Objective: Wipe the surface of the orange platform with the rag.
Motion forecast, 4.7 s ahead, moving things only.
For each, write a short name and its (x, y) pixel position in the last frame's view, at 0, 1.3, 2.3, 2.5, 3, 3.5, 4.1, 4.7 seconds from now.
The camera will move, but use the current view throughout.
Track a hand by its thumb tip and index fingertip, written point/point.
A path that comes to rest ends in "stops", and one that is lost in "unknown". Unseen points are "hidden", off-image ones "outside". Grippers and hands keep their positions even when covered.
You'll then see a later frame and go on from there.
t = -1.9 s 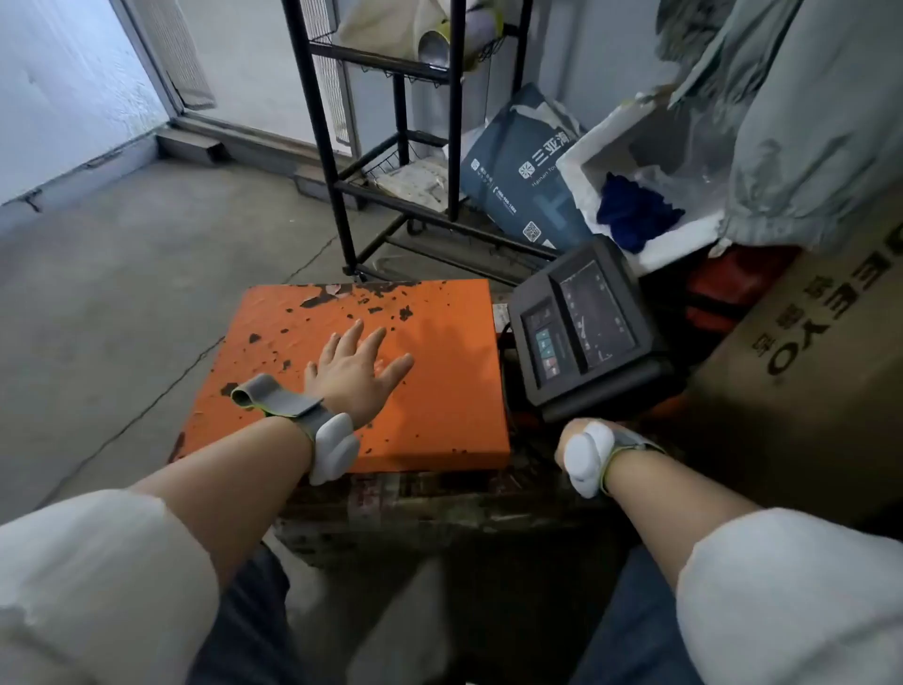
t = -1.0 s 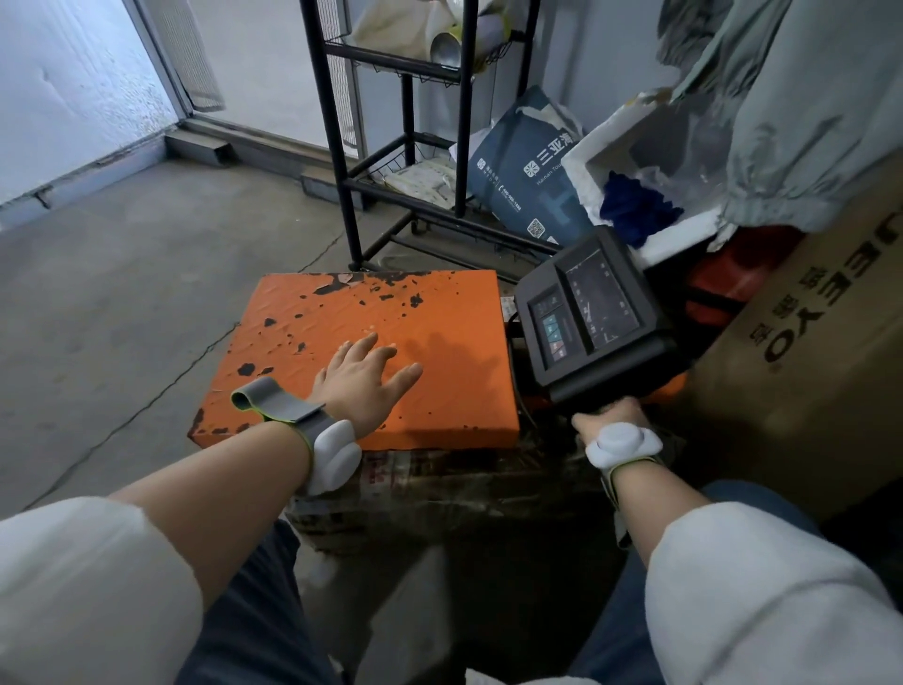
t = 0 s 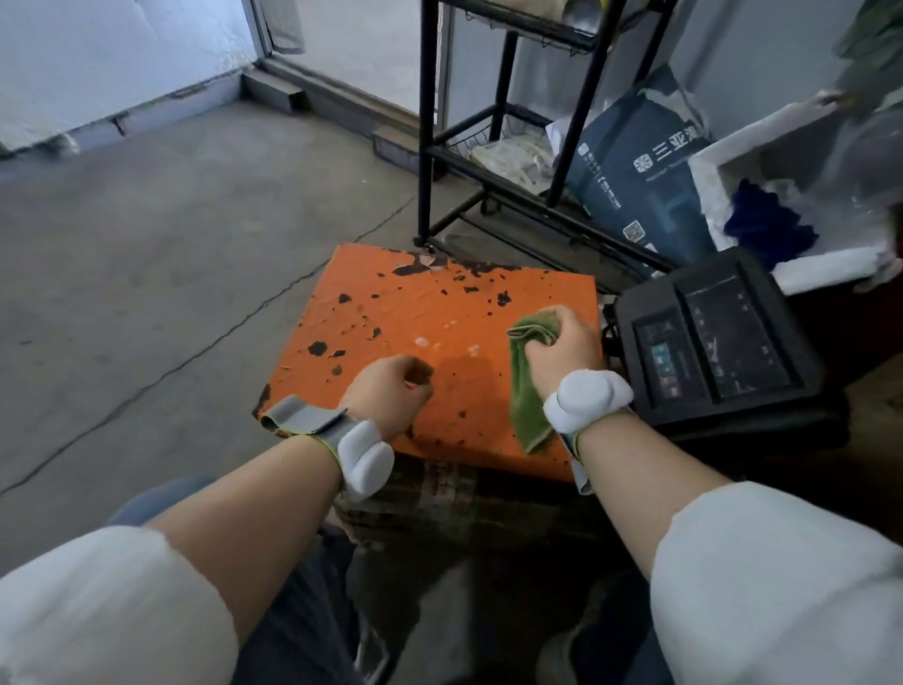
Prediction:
green rag: (529, 374) (450, 352) (495, 321) (425, 359) (423, 339) (467, 308) (529, 282) (524, 269)
left hand: (431, 377)/(430, 364) (421, 406)/(369, 339) (421, 407)/(367, 337) (421, 405)/(369, 337) (421, 405)/(369, 335) (422, 405)/(369, 334) (434, 366)/(384, 311) (445, 339)/(400, 293)
right hand: (541, 338)/(533, 317) (460, 368)/(444, 343) (504, 336)/(491, 309) (424, 378)/(397, 349) (437, 352)/(412, 327) (474, 324)/(462, 297) (525, 301)/(523, 276) (527, 281)/(529, 261)

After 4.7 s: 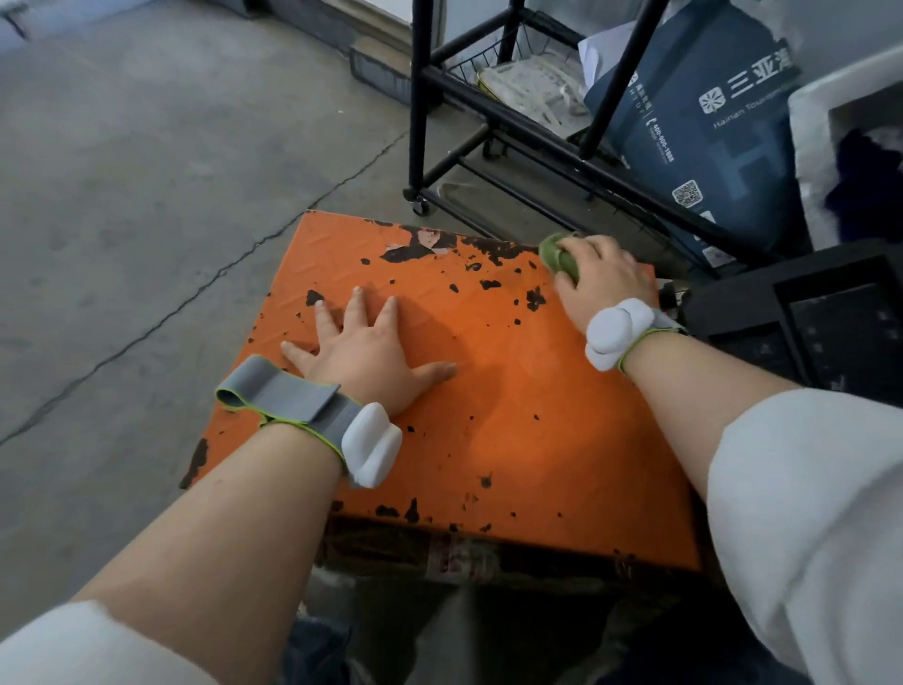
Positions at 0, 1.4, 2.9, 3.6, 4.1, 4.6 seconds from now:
green rag: (560, 254) hidden (455, 231) hidden hidden (332, 214)
left hand: (457, 362)/(392, 289) (439, 339)/(392, 293) (365, 342)/(342, 292) (359, 351)/(331, 297) (356, 355)/(329, 298) (352, 358)/(308, 293)
right hand: (566, 271)/(568, 241) (614, 249)/(618, 253) (457, 215)/(467, 217) (456, 232)/(454, 243) (391, 208)/(406, 214) (332, 211)/(338, 195)

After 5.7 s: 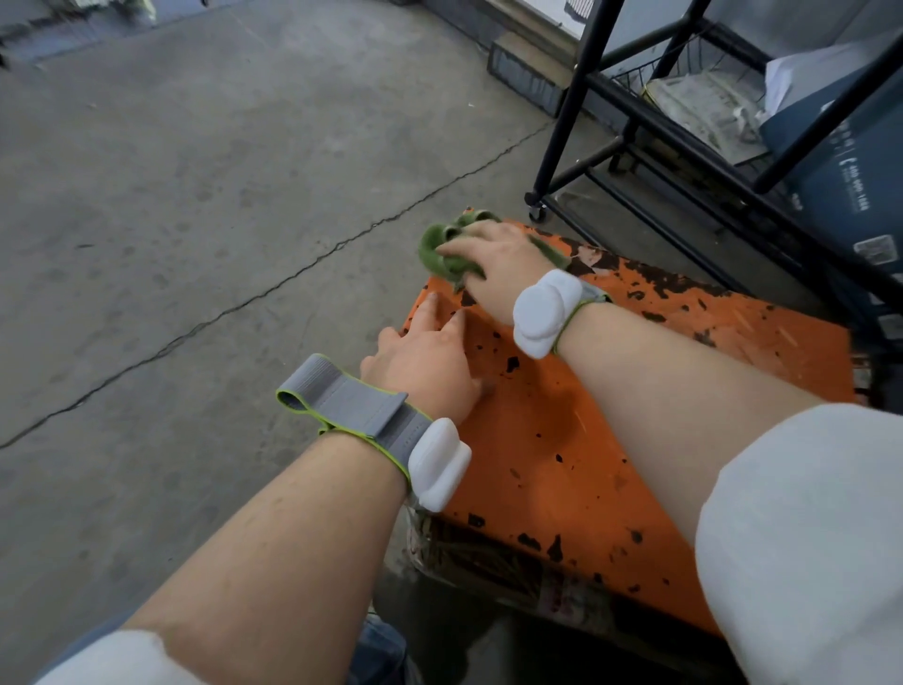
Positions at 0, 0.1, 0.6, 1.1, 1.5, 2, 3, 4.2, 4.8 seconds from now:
green rag: (454, 246) (457, 248) (493, 237) (455, 251) (444, 265) (475, 264) (426, 330) (434, 359) (455, 370)
left hand: (492, 372)/(466, 301) (493, 373)/(466, 302) (494, 376)/(464, 302) (491, 379)/(460, 298) (485, 381)/(442, 291) (463, 398)/(410, 374) (438, 401)/(400, 403) (423, 413)/(383, 410) (414, 483)/(395, 407)
right hand: (470, 263)/(440, 237) (474, 269)/(446, 241) (507, 255)/(491, 228) (463, 274)/(446, 239) (455, 289)/(435, 251) (489, 289)/(466, 251) (436, 365)/(404, 319) (441, 395)/(413, 338) (469, 406)/(443, 349)

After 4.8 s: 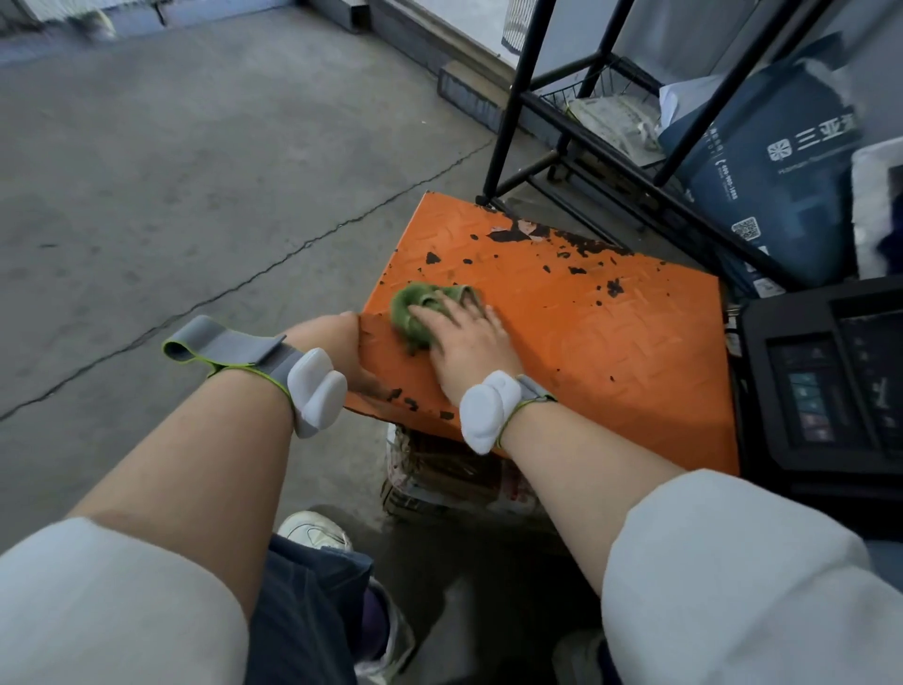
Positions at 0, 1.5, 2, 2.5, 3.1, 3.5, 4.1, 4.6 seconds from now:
green rag: (423, 309) (426, 351) (455, 328) (514, 276) (482, 259) (494, 241) (530, 240) (516, 283)
left hand: (395, 391)/(375, 341) (402, 400)/(367, 347) (430, 375)/(378, 287) (452, 380)/(429, 284) (469, 361)/(448, 286) (481, 360)/(463, 287) stops
right hand: (436, 337)/(413, 294) (431, 382)/(410, 333) (464, 349)/(443, 308) (507, 299)/(503, 258) (481, 280)/(471, 244) (495, 261)/(486, 227) (518, 262)/(515, 230) (511, 302)/(496, 270)

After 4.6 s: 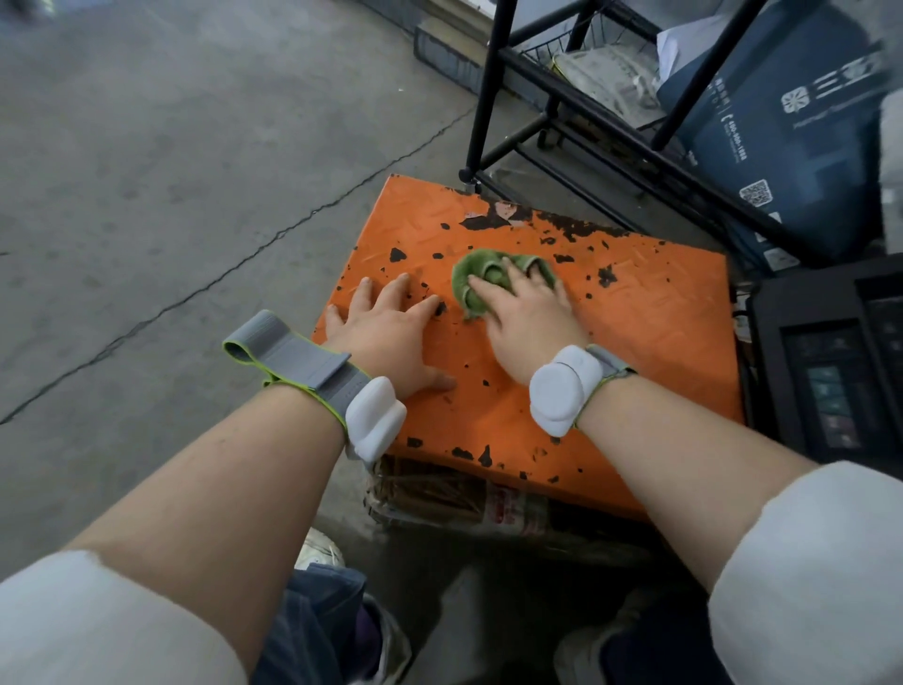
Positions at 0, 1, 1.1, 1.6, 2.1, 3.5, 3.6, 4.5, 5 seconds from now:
green rag: (494, 278) (549, 305) (515, 326) (493, 367) (547, 369) (533, 399) (538, 382) (626, 396) (628, 431)
left hand: (459, 374)/(438, 284) (465, 392)/(442, 294) (465, 399)/(444, 297) (459, 414)/(446, 300) (451, 446)/(457, 315) (498, 427)/(488, 316) (495, 426)/(488, 317) (527, 430)/(512, 331) (527, 421)/(512, 326)
right hand: (488, 301)/(470, 263) (538, 328)/(526, 292) (503, 355)/(487, 313) (494, 398)/(466, 353) (544, 395)/(518, 350) (527, 433)/(492, 386) (551, 409)/(519, 364) (627, 430)/(600, 377) (630, 468)/(599, 414)

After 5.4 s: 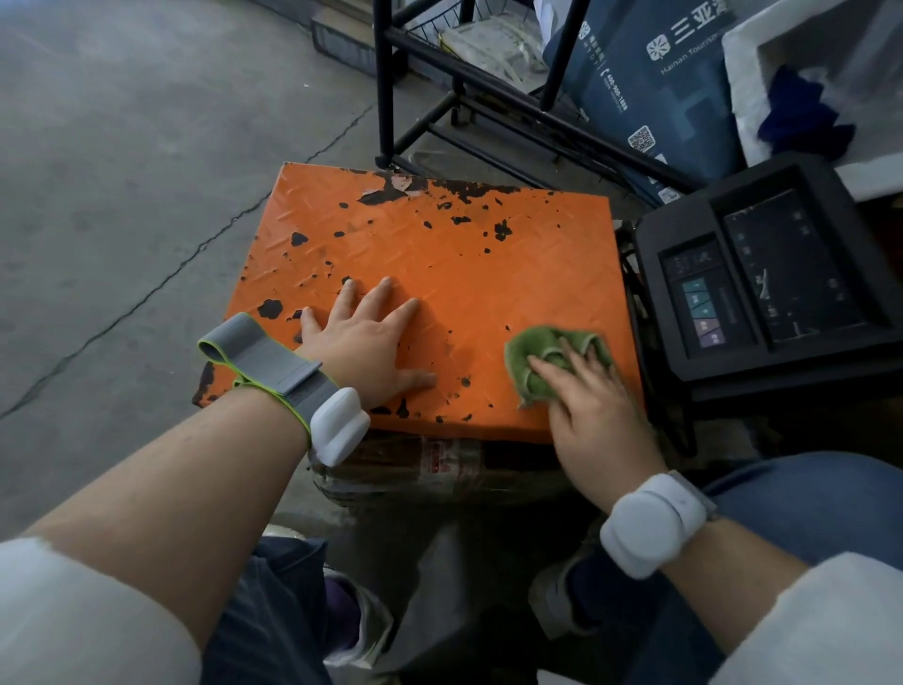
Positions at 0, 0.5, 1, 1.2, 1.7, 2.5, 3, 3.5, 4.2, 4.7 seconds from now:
green rag: (549, 357) (576, 298) (478, 311) (500, 280) (494, 260) (467, 268) (480, 288) (553, 273) (560, 279) (554, 263)
left hand: (440, 371)/(417, 287) (442, 372)/(410, 284) (439, 372)/(408, 283) (439, 371)/(406, 282) (439, 372)/(397, 278) (439, 374)/(395, 276) (439, 374)/(397, 277) (460, 381)/(436, 286) (464, 380)/(443, 286) (462, 364)/(443, 283)
right hand: (551, 392)/(529, 344) (548, 322)/(557, 280) (460, 342)/(449, 296) (492, 303)/(478, 264) (478, 289)/(466, 255) (454, 292)/(441, 272) (486, 316)/(465, 294) (537, 289)/(541, 275) (537, 296)/(542, 277) (516, 288)/(534, 267)

